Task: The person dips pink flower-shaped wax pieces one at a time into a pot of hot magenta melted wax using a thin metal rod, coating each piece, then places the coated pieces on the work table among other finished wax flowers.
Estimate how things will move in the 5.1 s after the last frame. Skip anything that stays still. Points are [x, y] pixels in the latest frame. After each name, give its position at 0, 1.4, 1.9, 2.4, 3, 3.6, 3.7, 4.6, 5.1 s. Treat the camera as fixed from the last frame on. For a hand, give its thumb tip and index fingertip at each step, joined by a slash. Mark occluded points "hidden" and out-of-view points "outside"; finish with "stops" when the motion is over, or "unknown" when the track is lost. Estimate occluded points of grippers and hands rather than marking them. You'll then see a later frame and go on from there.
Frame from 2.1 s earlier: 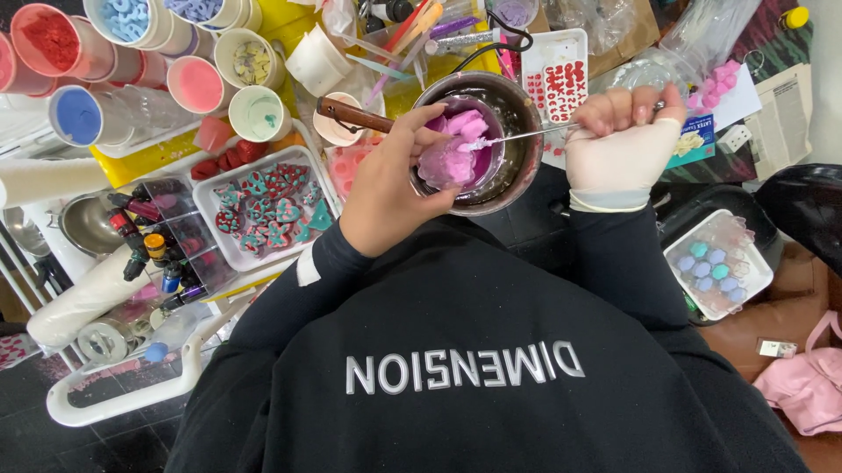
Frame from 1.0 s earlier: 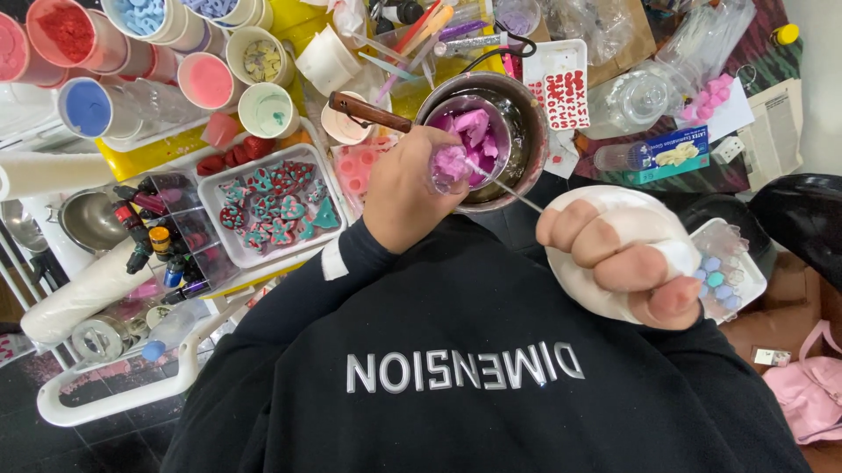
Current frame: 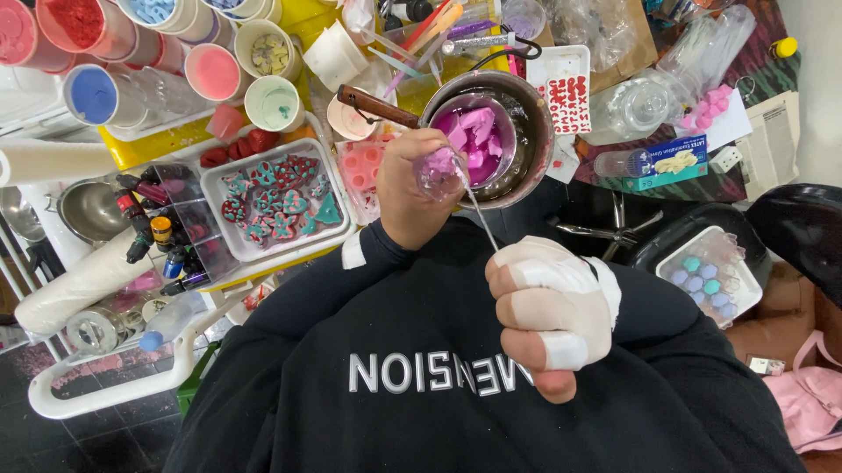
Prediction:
clear plastic cup with pink wax scraps: [439, 173] [459, 143] [462, 143] [459, 146] [453, 141] [453, 140] [452, 142] [449, 147] [460, 165]
thin metal stirring rod: [487, 230] [541, 155] [546, 127] [555, 131] [547, 126] [500, 197] [497, 202] [554, 164] [548, 213]
left hand: [468, 166]/[433, 144] [472, 159]/[456, 113] [463, 163]/[465, 120] [478, 172]/[459, 115] [462, 163]/[458, 114] [458, 165]/[451, 110] [458, 165]/[451, 112] [458, 170]/[436, 123] [464, 189]/[450, 142]
right hand: [543, 386]/[507, 338] [707, 157]/[624, 187] [657, 90]/[620, 124] [699, 105]/[637, 135] [669, 97]/[622, 110] [509, 269]/[518, 233] [500, 273]/[515, 241] [628, 210]/[601, 194] [600, 273]/[596, 244]

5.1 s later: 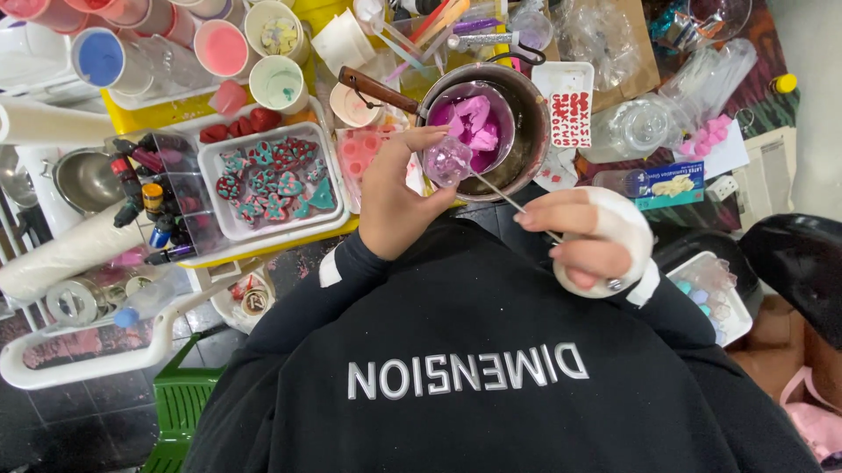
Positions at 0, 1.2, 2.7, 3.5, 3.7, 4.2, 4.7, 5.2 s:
clear plastic cup with pink wax scraps: [446, 162] [434, 178] [400, 161] [417, 148] [432, 140] [451, 130] [453, 124] [456, 105]
thin metal stirring rod: [524, 210] [500, 214] [480, 215] [493, 185] [507, 165] [545, 147] [543, 147] [552, 169]
left hand: [449, 187]/[437, 137] [445, 198]/[422, 159] [419, 178]/[397, 139] [429, 160]/[418, 134] [433, 157]/[440, 122] [454, 148]/[443, 121] [457, 136]/[470, 94] [439, 117]/[473, 72]
right hand: [569, 273]/[568, 245] [527, 267]/[530, 240] [501, 283]/[500, 250] [536, 246]/[526, 221] [541, 226]/[535, 206] [607, 168]/[581, 156] [587, 171]/[567, 161] [582, 212]/[569, 200]

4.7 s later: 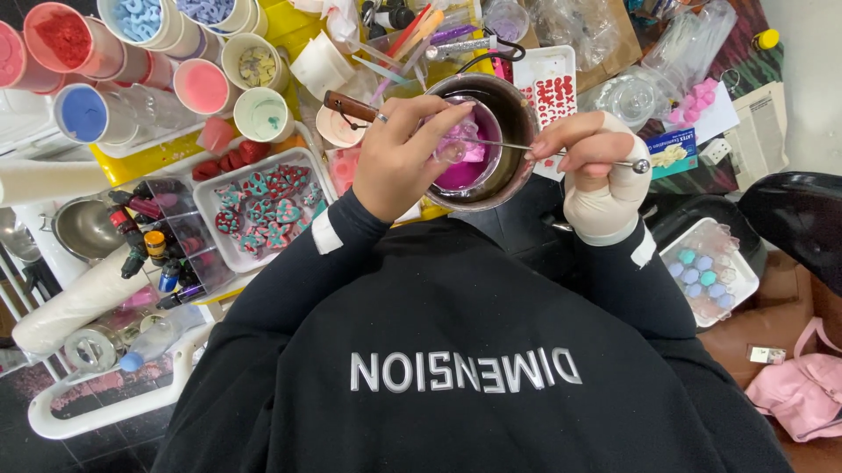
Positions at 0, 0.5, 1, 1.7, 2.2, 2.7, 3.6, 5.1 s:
clear plastic cup with pink wax scraps: [454, 139] [455, 121] [455, 124] [437, 117] [261, 172] [143, 92] [168, 100] [168, 100]
thin metal stirring rod: [546, 152] [559, 175] [528, 151] [536, 164] [528, 151] [524, 155] [509, 163] [525, 130]
small wax pot with wooden handle: [459, 145] [459, 145] [459, 145] [459, 145] [459, 145] [459, 145] [459, 145] [486, 127]
left hand: [456, 146]/[466, 106] [436, 129]/[466, 84] [432, 128]/[465, 88] [438, 134]/[434, 78] [271, 183]/[224, 152] [151, 107]/[86, 77] [273, 149]/[235, 107] [414, 144]/[404, 129]
right hand: [592, 173]/[569, 162] [594, 216]/[578, 202] [564, 177]/[549, 170] [566, 189]/[557, 186] [524, 164]/[520, 163] [497, 177]/[501, 176] [479, 169]/[474, 174] [590, 117]/[588, 126]

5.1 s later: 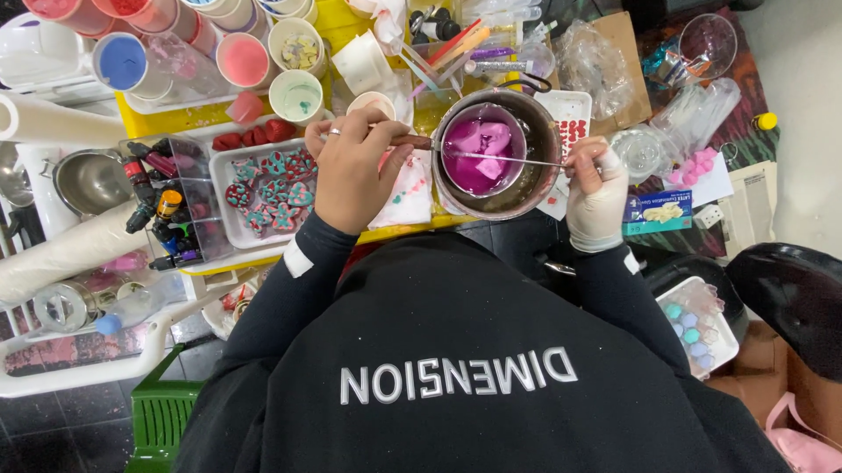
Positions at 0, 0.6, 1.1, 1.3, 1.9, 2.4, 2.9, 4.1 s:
thin metal stirring rod: [520, 160] [523, 162] [524, 138] stops
left hand: [411, 151]/[403, 135] [402, 156]/[390, 120] [306, 193]/[291, 169] [246, 229]/[233, 211] [42, 311]/[40, 312] [121, 277]/[121, 268] [121, 256]/[108, 250] [133, 269]/[139, 266]
right hand: [580, 155]/[578, 164] [584, 160]/[596, 144] [601, 172]/[610, 174] [480, 192]/[494, 196] [145, 286]/[139, 283] [128, 275]/[126, 276] [146, 271]/[147, 271] [154, 270]/[152, 270]

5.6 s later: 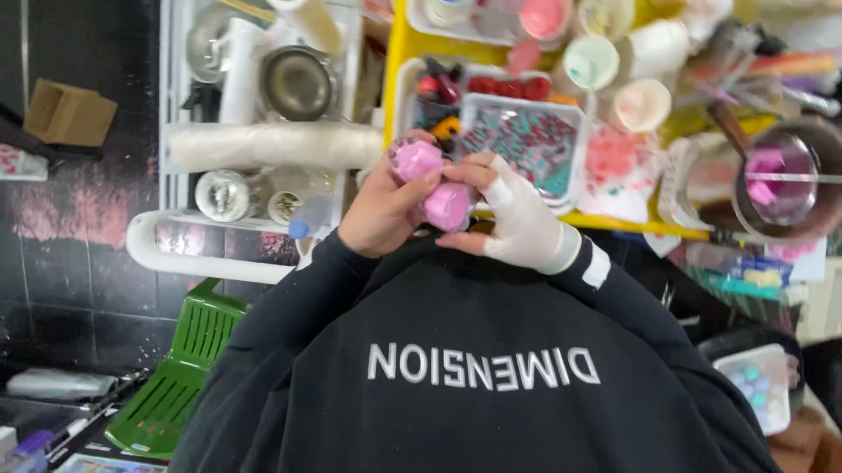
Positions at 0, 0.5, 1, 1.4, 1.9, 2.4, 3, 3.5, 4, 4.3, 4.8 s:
thin metal stirring rod: [799, 177] [799, 177] [799, 177] [799, 177] [796, 188] outside [839, 224] outside outside outside outside
small wax pot with wooden handle: [779, 180] [779, 180] [779, 180] [779, 180] [779, 180] [779, 180] [779, 180] [779, 180] [779, 180] [779, 180] [783, 207]
small cup of pink wax: [416, 159] [545, 202] [621, 216] [658, 214] [743, 215] [748, 209] [730, 197] [715, 195] [733, 199] [742, 199] [754, 199]
small cup of pink wax: [449, 205] [621, 235] [621, 209] [642, 206] stops
left hand: [431, 178]/[430, 143] [563, 221]/[559, 168] [633, 221]/[625, 171] [671, 233]/[661, 180] [760, 235]/[752, 182] [772, 237]/[770, 187] [751, 228]/[753, 180] [731, 226]/[740, 180] [751, 229]/[756, 181] [762, 229]/[765, 179] [776, 228]/[776, 180]
right hand: [446, 248]/[445, 176] [615, 261]/[640, 217] [629, 227]/[655, 190] outside outside outside outside outside outside outside outside

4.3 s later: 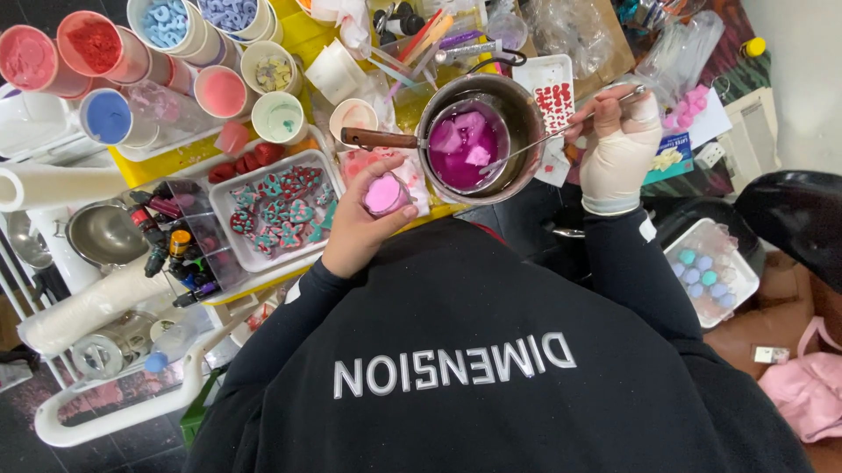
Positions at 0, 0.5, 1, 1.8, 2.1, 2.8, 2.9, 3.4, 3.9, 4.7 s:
thin metal stirring rod: [560, 131] [565, 124] [539, 122] [572, 118] [568, 123] [596, 133] [606, 133] [567, 119] [621, 114] [563, 113]
small wax pot with wooden handle: [468, 146] [488, 148] [494, 142] [469, 137] stops
small cup of pink wax: [384, 194] [390, 191] [393, 156] [373, 171] [378, 171] [375, 163] stops
left hand: [414, 212]/[400, 163] [423, 205]/[407, 160] [418, 171]/[407, 137] [397, 190]/[389, 120] [400, 199]/[392, 121] [401, 189]/[392, 114] [401, 191]/[393, 114] [399, 196]/[392, 118] [398, 194]/[389, 116] [399, 193]/[385, 112]
right hand: [609, 102]/[605, 99] [603, 95]/[597, 93] [571, 113]/[564, 109] [642, 95]/[626, 96] [637, 98]/[619, 101] [667, 124]/[652, 123] [687, 117]/[668, 120] [615, 94]/[619, 87] [693, 96]/[684, 98] [602, 85]/[617, 81]

